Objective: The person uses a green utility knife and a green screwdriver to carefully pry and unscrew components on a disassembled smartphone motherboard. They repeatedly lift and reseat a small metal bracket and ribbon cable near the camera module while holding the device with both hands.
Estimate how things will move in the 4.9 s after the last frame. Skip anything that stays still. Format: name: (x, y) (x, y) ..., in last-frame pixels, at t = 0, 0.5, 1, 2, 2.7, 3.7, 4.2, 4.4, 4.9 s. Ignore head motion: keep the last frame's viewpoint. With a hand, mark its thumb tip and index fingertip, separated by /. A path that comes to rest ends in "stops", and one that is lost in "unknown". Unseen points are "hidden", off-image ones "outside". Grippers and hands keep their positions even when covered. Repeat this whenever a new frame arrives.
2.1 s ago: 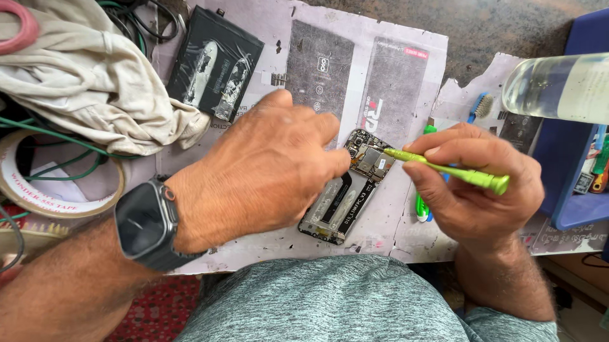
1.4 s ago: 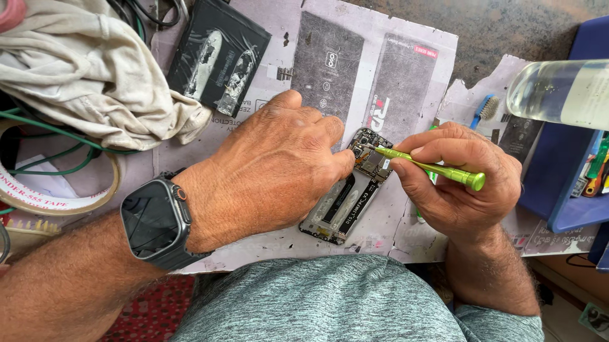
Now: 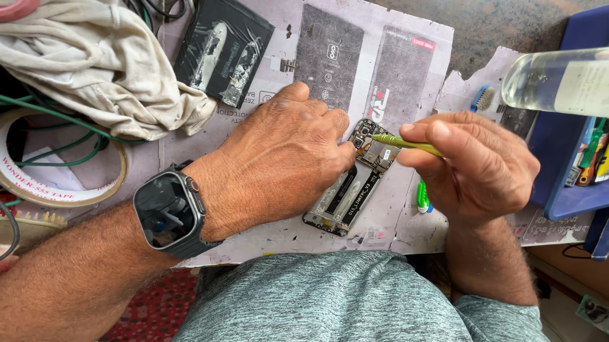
left hand: (328, 159)/(322, 161) (328, 159)/(326, 159) (329, 159)/(328, 159) (328, 157)/(329, 158) (329, 158)/(331, 157) (328, 161)/(329, 158) (329, 158)/(332, 155) stops
right hand: (407, 154)/(436, 121) (410, 152)/(423, 123) (412, 150)/(416, 131) (404, 148)/(420, 120) (406, 148)/(419, 120) (406, 144)/(417, 118) (408, 146)/(419, 118) (406, 143)/(414, 117) (411, 148)/(427, 113)

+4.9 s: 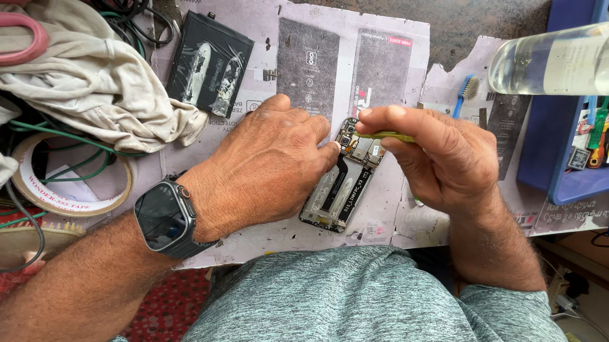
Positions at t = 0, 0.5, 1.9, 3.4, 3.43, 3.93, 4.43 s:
yellow-green screwdriver: (388, 136) (388, 134) hidden (408, 170) stops
disassembled smartphone: (341, 176) (341, 174) (347, 175) (359, 165) (359, 164) (352, 167) (348, 168)
left hand: (317, 165)/(319, 157) (315, 162)/(316, 159) (319, 163)/(320, 156) (338, 160)/(347, 143) (338, 160)/(347, 143) (333, 170)/(342, 144) (335, 162)/(338, 135)
right hand: (384, 144)/(391, 108) (382, 140)/(388, 111) (381, 138)/(394, 120) (372, 193)/(390, 165) (370, 193)/(386, 163) (366, 181)/(388, 129) (369, 170)/(385, 120)

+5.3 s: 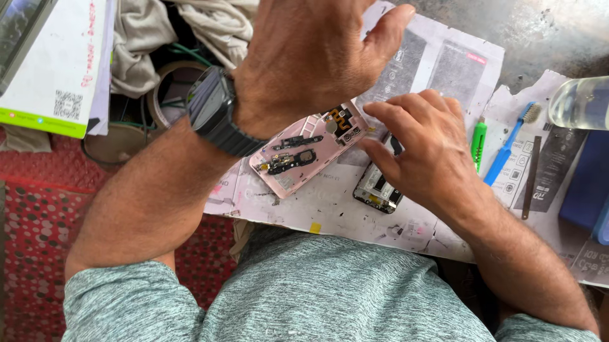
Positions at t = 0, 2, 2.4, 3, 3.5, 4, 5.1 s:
disassembled smartphone: (383, 179) (383, 179) (383, 179) (383, 179) (383, 179) (383, 179) (436, 158)
black phone battery: hidden hidden (416, 12) (426, 21) stops
small black bracket strip: (298, 142) (298, 142) (298, 142) (298, 142) (336, 119) (394, 115) (459, 123)
pink phone back cover: (309, 147) (336, 134) (346, 126) stops
right hand: (364, 141)/(370, 109) (328, 84)/(345, 22) (409, 51)/(442, 8) (363, 123)/(358, 111) (375, 124)/(360, 110) (426, 112)/(429, 110) (474, 142)/(485, 133)

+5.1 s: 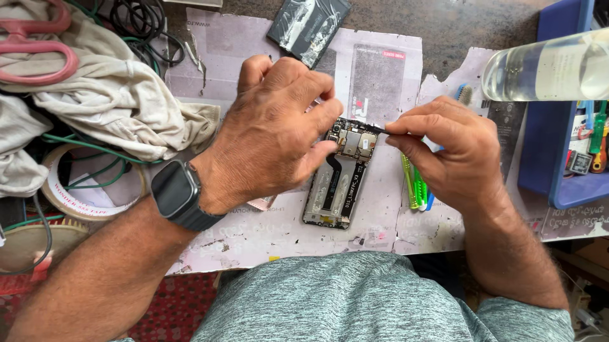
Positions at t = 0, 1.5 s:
small black bracket strip: (362, 125) (388, 126)
left hand: (328, 149)/(336, 111) (318, 165)/(343, 114)
right hand: (386, 138)/(391, 128) (400, 144)/(402, 129)

